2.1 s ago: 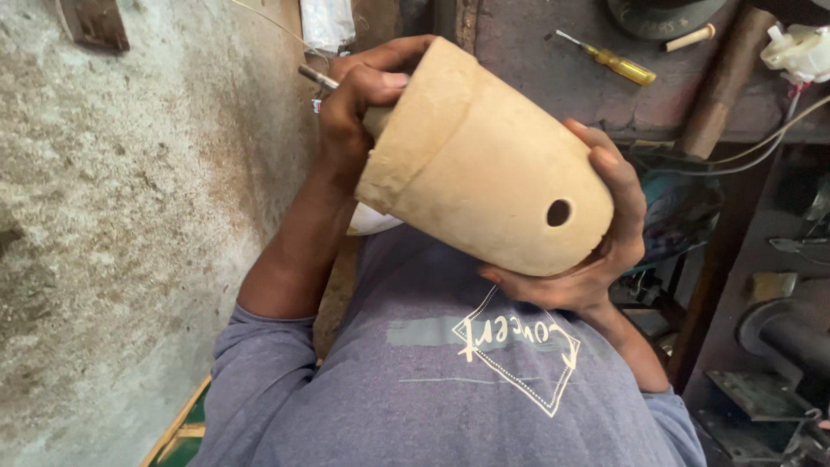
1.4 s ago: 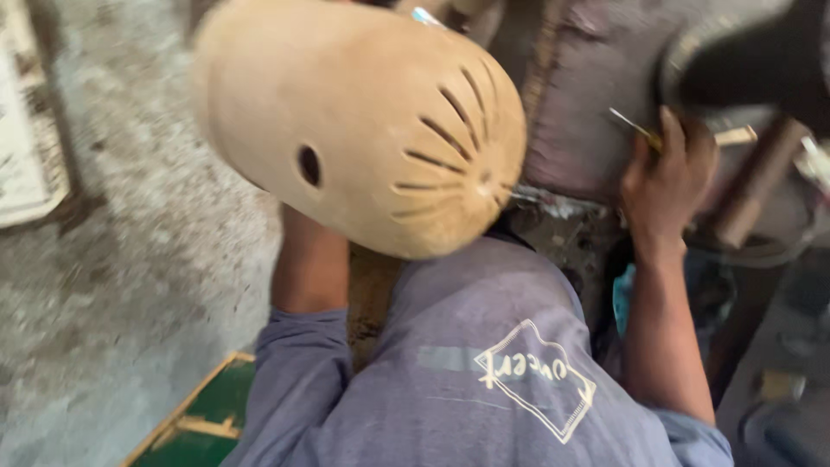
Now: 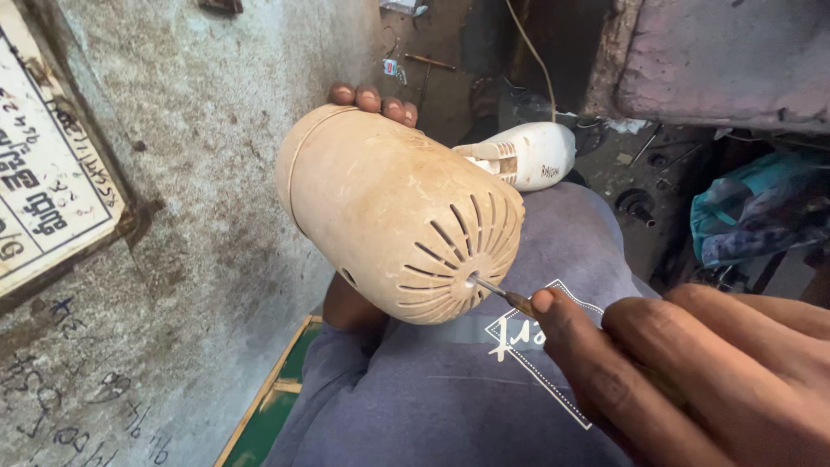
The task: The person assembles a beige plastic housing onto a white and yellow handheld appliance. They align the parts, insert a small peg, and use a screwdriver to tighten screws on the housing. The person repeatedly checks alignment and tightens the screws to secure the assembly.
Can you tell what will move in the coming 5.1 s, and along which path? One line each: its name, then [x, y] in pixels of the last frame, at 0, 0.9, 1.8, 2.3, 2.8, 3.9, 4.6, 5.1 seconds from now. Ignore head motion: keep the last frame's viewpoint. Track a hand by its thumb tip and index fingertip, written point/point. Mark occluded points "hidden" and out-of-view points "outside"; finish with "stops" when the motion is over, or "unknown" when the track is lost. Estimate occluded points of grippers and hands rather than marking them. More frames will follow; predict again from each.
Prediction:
white and yellow fan body with beige motor housing: [402, 210] [407, 202] [408, 184] [427, 190] [456, 184] [569, 197] [592, 225] [515, 170]
yellow-handled screwdriver: [525, 305] [538, 307] [604, 223] [607, 224] [674, 241] [711, 153] [703, 170] [804, 178]
left hand: [321, 122]/[342, 105] [323, 122]/[360, 95] [336, 127]/[370, 84] [356, 99]/[377, 80] [353, 108]/[387, 83] [533, 120]/[559, 77] [514, 167]/[576, 124] [428, 111]/[504, 79]
right hand: [573, 359]/[547, 300] [573, 359]/[548, 325] [475, 318]/[559, 203] [465, 308]/[560, 208] [485, 295]/[732, 173] [644, 268]/[625, 170] [656, 291]/[641, 183] [685, 250]/[711, 169]

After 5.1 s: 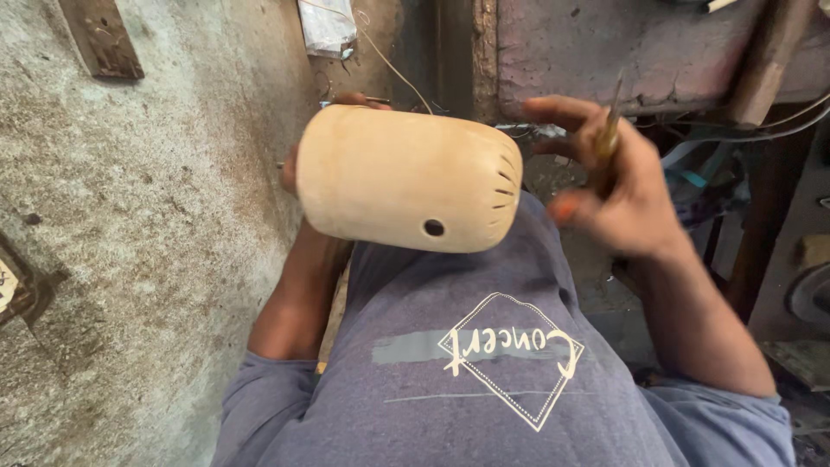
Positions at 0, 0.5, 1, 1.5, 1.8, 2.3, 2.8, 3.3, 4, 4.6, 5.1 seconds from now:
white and yellow fan body with beige motor housing: [409, 178] [470, 185] [473, 188] [476, 189] [489, 184] [498, 167] [503, 155] [495, 138] [371, 148] [345, 187] [362, 196]
yellow-handled screwdriver: [606, 140] [494, 185] [535, 210] [550, 213] [591, 175] [598, 140] [605, 107] [591, 97] [546, 192] [505, 244] [472, 262]
left hand: [311, 141]/[376, 99] [413, 154]/[455, 104] [421, 164]/[458, 110] [424, 172]/[457, 116] [473, 160]/[475, 105] [496, 141]/[485, 91] [490, 138]/[498, 65] [482, 84]/[484, 57] [261, 103]/[296, 93] [270, 134]/[303, 93] [300, 137]/[327, 105]
right hand: [539, 222]/[558, 145] [491, 267]/[513, 162] [504, 261]/[531, 181] [503, 257]/[544, 190] [517, 236]/[550, 161] [528, 219]/[558, 144] [551, 203]/[566, 112] [535, 188]/[579, 122] [565, 209]/[552, 182] [509, 265]/[517, 211] [496, 300]/[485, 251]

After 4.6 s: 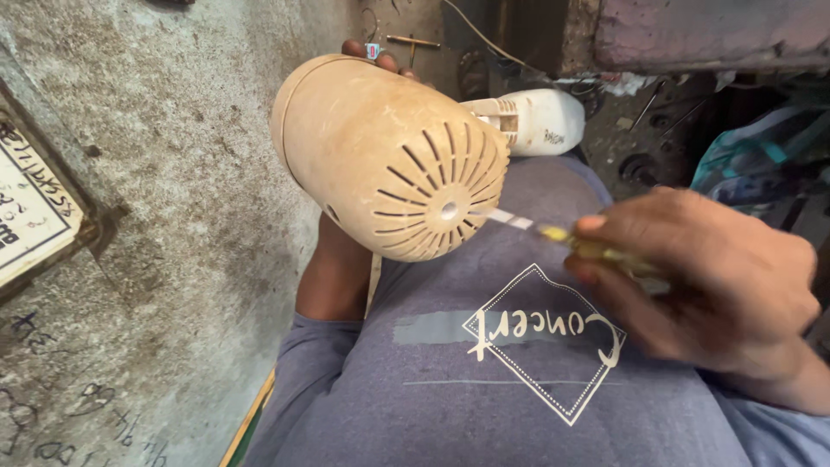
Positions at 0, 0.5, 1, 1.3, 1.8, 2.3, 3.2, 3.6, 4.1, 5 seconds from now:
white and yellow fan body with beige motor housing: [389, 156] [407, 167] [417, 174] [423, 182] [421, 186] [424, 187] [420, 172] [421, 163] [420, 168] [415, 168]
yellow-handled screwdriver: [568, 239] [529, 255] [542, 272] [550, 295] [553, 293] [573, 296] [601, 254] [569, 240] [525, 249] [527, 239]
left hand: [316, 93]/[353, 48] [347, 98]/[378, 64] [369, 92]/[388, 69] [373, 103]/[396, 76] [372, 98]/[391, 77] [376, 100]/[395, 75] [373, 96]/[390, 76] [365, 107]/[392, 73] [373, 92]/[387, 69] [365, 98]/[388, 68]
right hand: [568, 262]/[589, 204] [550, 299]/[545, 245] [556, 326]/[577, 259] [582, 357]/[578, 292] [625, 336]/[593, 296] [589, 353]/[594, 285] [631, 291]/[626, 247] [602, 289]/[593, 238] [588, 322]/[552, 273] [568, 293]/[548, 237]

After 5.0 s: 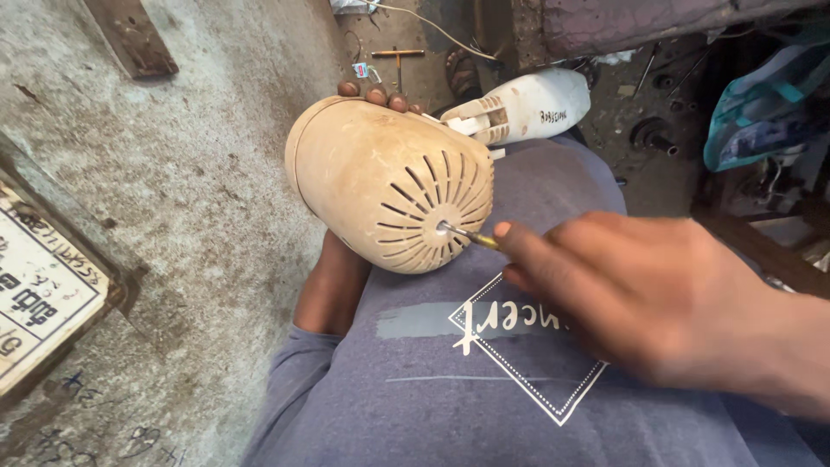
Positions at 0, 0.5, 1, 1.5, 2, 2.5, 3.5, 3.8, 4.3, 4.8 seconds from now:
white and yellow fan body with beige motor housing: [392, 182] [401, 185] [405, 179] [524, 195] [541, 208] [558, 211] [544, 146] [556, 168] [550, 196] [550, 205]
yellow-handled screwdriver: [484, 240] [640, 125] [620, 61] outside hidden hidden hidden hidden hidden hidden
left hand: [331, 124]/[348, 92] [347, 118]/[359, 93] [350, 122]/[368, 91] [434, 144]/[496, 85] [451, 169]/[512, 114] [453, 178]/[503, 108] [438, 100]/[486, 39] [443, 128]/[501, 59] [422, 248]/[475, 95] [509, 247]/[494, 105]
right hand: [535, 285]/[506, 234] [666, 171]/[656, 122] [528, 136]/[550, 48] [539, 310]/[594, 98] [573, 302]/[586, 129] [589, 294]/[585, 124] [562, 223]/[607, 95] [578, 251]/[604, 123] [598, 218]/[576, 168] [604, 213]/[562, 184]

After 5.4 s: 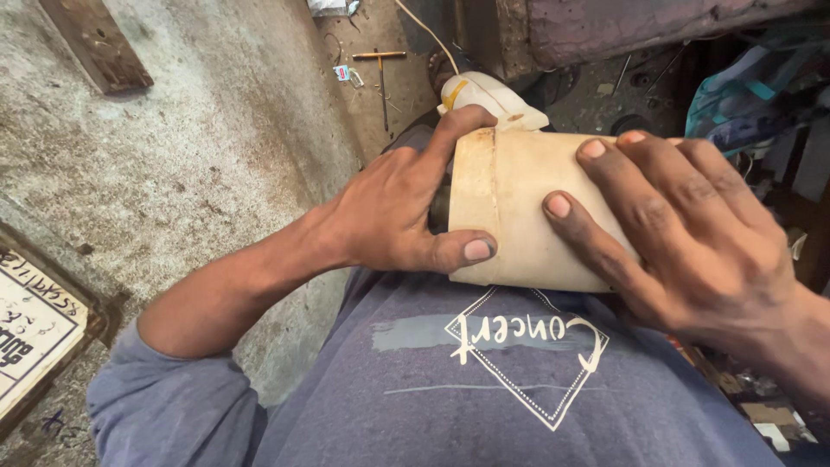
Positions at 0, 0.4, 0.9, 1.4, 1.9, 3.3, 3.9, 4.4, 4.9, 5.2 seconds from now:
white and yellow fan body with beige motor housing: [538, 210] [536, 214] [537, 207] [526, 172] [477, 226] [475, 219] [479, 225] [493, 228] [508, 233] [505, 224]
left hand: [485, 248]/[482, 114] [474, 256]/[466, 122] [465, 239]/[466, 117] [384, 197]/[428, 92] [373, 138]/[488, 122] [394, 124]/[512, 133] [394, 123]/[510, 136] [400, 124]/[509, 134] [403, 131]/[520, 128] [401, 118]/[516, 114]
right hand: [588, 233]/[548, 197] [589, 229]/[547, 201] [591, 250]/[548, 204] [561, 291]/[671, 54] [458, 311]/[582, 182] [434, 325]/[528, 183] [447, 340]/[533, 203] [663, 60]/[675, 17] [642, 1]/outside [722, 303]/[721, 255]

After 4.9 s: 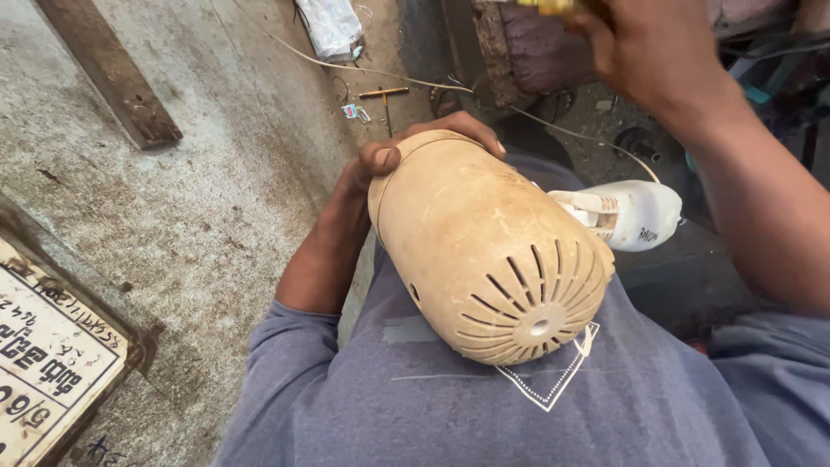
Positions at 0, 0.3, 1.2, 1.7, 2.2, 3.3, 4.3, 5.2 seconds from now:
white and yellow fan body with beige motor housing: [486, 240] [483, 232] [490, 227] [493, 222] [494, 222] [496, 222] [482, 209] [490, 212]
yellow-handled screwdriver: [547, 5] [755, 325] [614, 355] [635, 345] [639, 328] [651, 331] [638, 320] [648, 316]
left hand: [383, 157]/[493, 146] [380, 147]/[488, 135] [391, 147]/[492, 131] [400, 154]/[488, 128] [400, 158]/[486, 125] [394, 154]/[483, 123] [393, 134]/[473, 110] [403, 131]/[480, 108]
right hand: [587, 30]/[590, 6] [676, 288]/[668, 244] [668, 402]/[673, 375] [654, 391]/[680, 344] [673, 370]/[687, 338] [662, 362]/[700, 327] [648, 356]/[676, 338] [637, 349]/[678, 309]

